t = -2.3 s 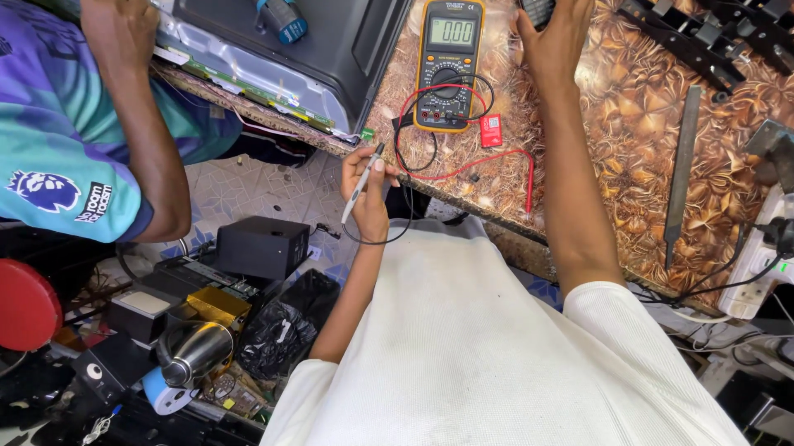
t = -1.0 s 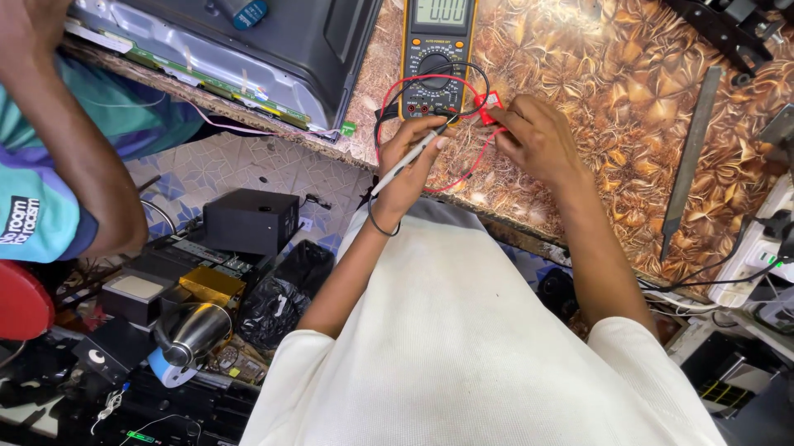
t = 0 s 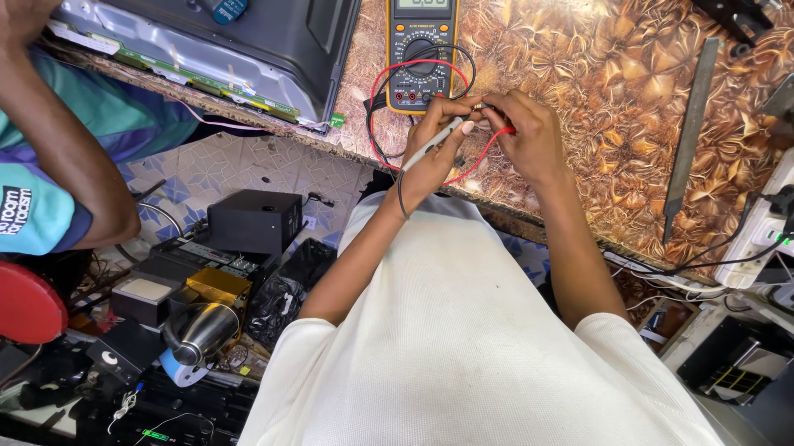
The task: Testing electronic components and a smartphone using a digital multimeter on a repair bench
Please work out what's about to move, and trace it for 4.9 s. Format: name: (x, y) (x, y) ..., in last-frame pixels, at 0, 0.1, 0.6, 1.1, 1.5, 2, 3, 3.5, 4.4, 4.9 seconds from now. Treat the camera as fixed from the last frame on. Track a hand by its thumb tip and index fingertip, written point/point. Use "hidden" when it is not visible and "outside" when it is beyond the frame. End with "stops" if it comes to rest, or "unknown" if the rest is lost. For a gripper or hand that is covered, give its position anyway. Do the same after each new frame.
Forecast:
red multimeter probe: (506, 130) (506, 130) (539, 148) (518, 128) (507, 125) (502, 129) (497, 137) (497, 138) (501, 144) (496, 153)
right hand: (485, 109)/(482, 101) (485, 110)/(482, 101) (529, 115)/(508, 105) (532, 97)/(513, 117) (519, 94)/(501, 113) (513, 96)/(498, 116) (508, 98)/(494, 118) (508, 99)/(494, 118) (506, 102)/(490, 119) (501, 102)/(486, 123)

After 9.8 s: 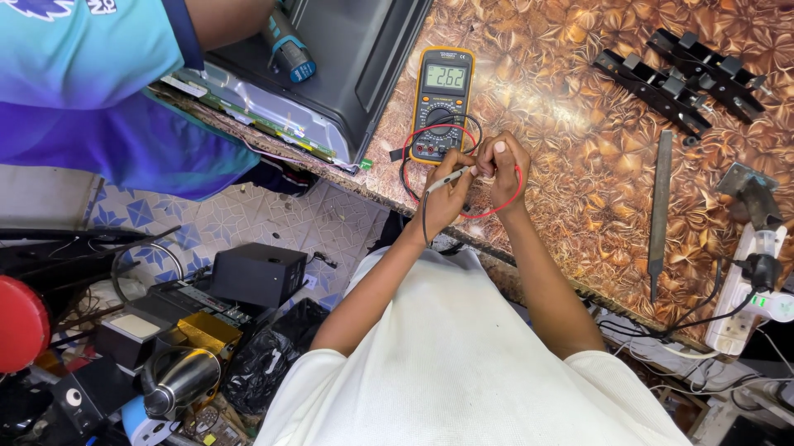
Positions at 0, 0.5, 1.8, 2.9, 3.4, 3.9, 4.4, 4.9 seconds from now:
grey multimeter probe with black lead: (448, 178) (447, 179) (447, 178) (447, 179) (446, 179) (434, 184) (450, 207) (487, 182)
red multimeter probe: (491, 168) (490, 169) (487, 170) (487, 171) (528, 186) (533, 205) (539, 217) (546, 231)
small red phone battery: hidden hidden hidden hidden (484, 165) (482, 163) (516, 170) (591, 158)
left hand: (472, 168)/(475, 167) (469, 167)/(473, 166) (469, 168)/(472, 167) (470, 168)/(473, 167) (473, 167)/(478, 163) (467, 167)/(469, 164) (492, 195)/(495, 190) (505, 180)/(510, 172)
right hand: (499, 142)/(485, 160) (499, 142)/(485, 161) (497, 143)/(484, 160) (499, 143)/(486, 161) (517, 161)/(513, 158) (545, 210)/(537, 159) (551, 163)/(526, 148) (585, 166)/(588, 150)

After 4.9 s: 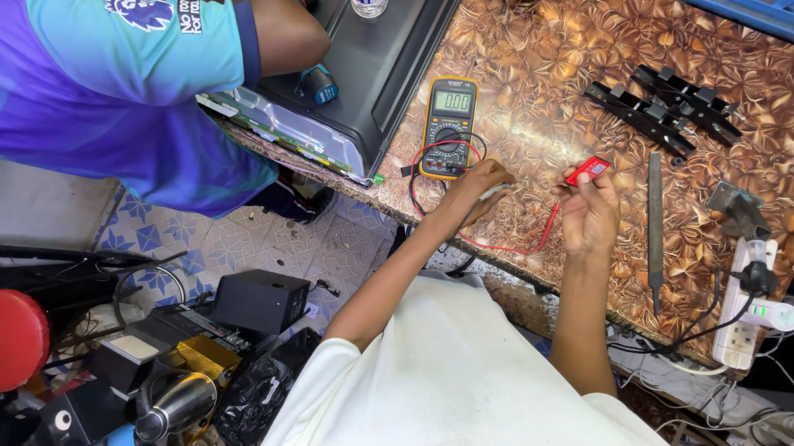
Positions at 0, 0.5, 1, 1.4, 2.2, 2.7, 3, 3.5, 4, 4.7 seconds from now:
grey multimeter probe with black lead: (494, 191) (512, 175) stops
small red phone battery: (588, 172) (540, 196) (492, 199) (482, 210) (469, 209) (474, 213) (481, 229) (514, 203) (511, 204) (540, 213)
left hand: (510, 191)/(514, 185) (514, 184)/(533, 183) (484, 207)/(478, 197) (481, 214)/(483, 209) (473, 211)/(479, 210) (476, 212)/(483, 211) (478, 212)/(496, 245) (461, 238)/(460, 245) (452, 228)/(461, 241) (469, 254)/(468, 246)
right hand: (583, 179)/(585, 165) (540, 195)/(534, 189) (501, 208)/(503, 191) (497, 213)/(498, 201) (507, 206)/(493, 198) (505, 210)/(488, 195) (488, 229)/(477, 209) (516, 205)/(521, 187) (507, 208)/(508, 188) (532, 209)/(545, 207)

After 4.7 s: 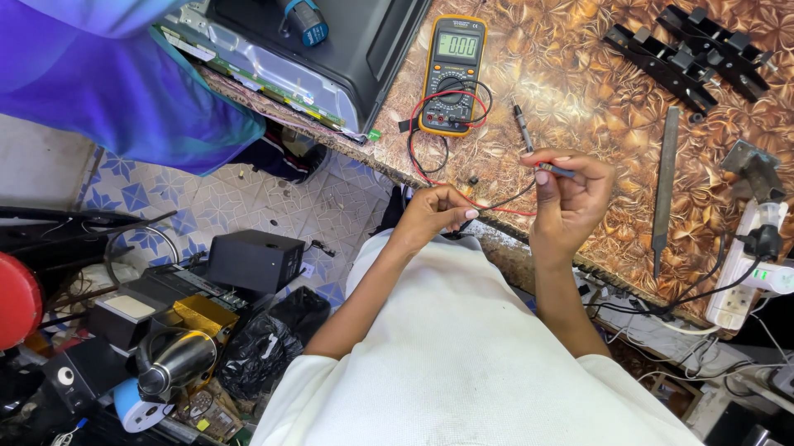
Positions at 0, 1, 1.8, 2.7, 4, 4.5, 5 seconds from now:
small red phone battery: (556, 171) (546, 171) (523, 171) (524, 167) (515, 175) stops
left hand: (472, 215)/(470, 207) (459, 193)/(468, 199) (464, 197)/(472, 199) (460, 191)/(468, 203) (459, 196)/(470, 187) (468, 208)/(463, 198) (469, 207)/(458, 198)
right hand: (546, 166)/(562, 164) (547, 172)/(534, 160) (526, 174)/(512, 164) (520, 169)/(511, 161) (513, 171)/(500, 164) stops

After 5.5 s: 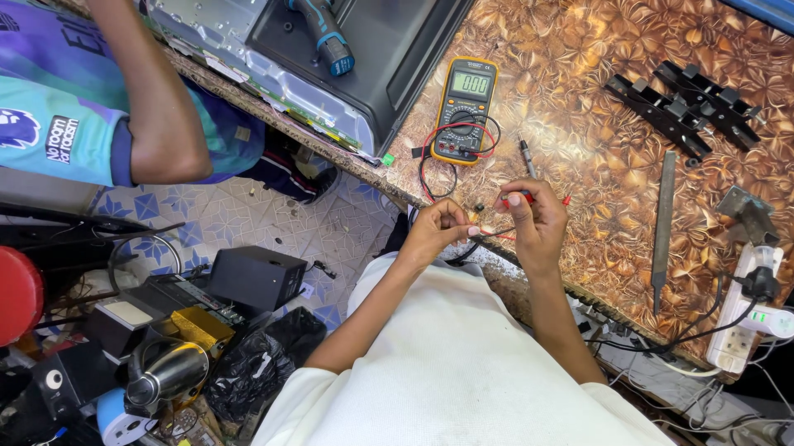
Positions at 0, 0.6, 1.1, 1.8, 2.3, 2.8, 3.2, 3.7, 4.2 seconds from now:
left hand: (475, 231)/(463, 223) (473, 230)/(468, 220) (460, 209)/(474, 215) stops

